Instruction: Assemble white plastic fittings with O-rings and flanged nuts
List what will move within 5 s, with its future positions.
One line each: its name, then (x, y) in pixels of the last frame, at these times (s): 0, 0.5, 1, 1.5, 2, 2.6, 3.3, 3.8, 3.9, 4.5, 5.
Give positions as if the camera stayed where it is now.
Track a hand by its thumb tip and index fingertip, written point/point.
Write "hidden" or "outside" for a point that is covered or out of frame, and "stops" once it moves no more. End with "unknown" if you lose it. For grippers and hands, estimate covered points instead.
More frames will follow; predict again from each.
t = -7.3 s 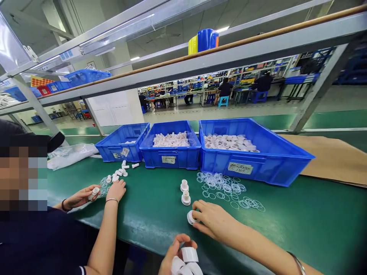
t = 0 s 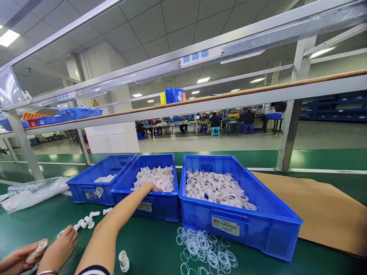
bunch of white plastic fittings: hidden hidden hidden (172, 236) outside outside outside outside outside outside outside
white plastic fitting: hidden hidden hidden hidden hidden hidden outside outside outside outside (106, 255)

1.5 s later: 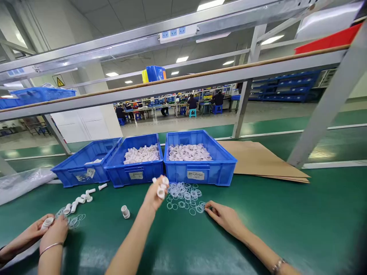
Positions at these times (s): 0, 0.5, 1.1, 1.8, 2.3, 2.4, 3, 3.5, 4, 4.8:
bunch of white plastic fittings: (162, 187) (182, 246) (193, 247) (187, 259) (186, 262) (186, 260) (179, 265) (163, 249) (152, 237) (179, 234)
white plastic fitting: hidden hidden hidden (198, 244) (199, 242) (199, 242) (200, 247) (112, 214) stops
translucent O-ring: hidden (202, 210) (195, 218) (197, 237) (197, 237) (197, 236) (196, 240) hidden hidden hidden
translucent O-ring: hidden hidden hidden hidden hidden hidden hidden hidden (197, 215) (184, 216)
left hand: (163, 176)/(163, 179) (181, 224)/(185, 229) (192, 219)/(196, 226) (198, 242)/(198, 232) (196, 238)/(195, 236) (196, 238)/(194, 237) (182, 239)/(189, 248) (69, 214)/(66, 226) (155, 214)/(157, 215) (180, 213)/(184, 219)
right hand: (208, 210)/(207, 211) (206, 211)/(205, 213) (195, 223)/(195, 228) (196, 230)/(201, 242) (200, 237)/(200, 240) (198, 238)/(196, 236) (198, 230)/(199, 237) (208, 235)/(209, 236) (199, 217)/(198, 219) (184, 219)/(185, 224)

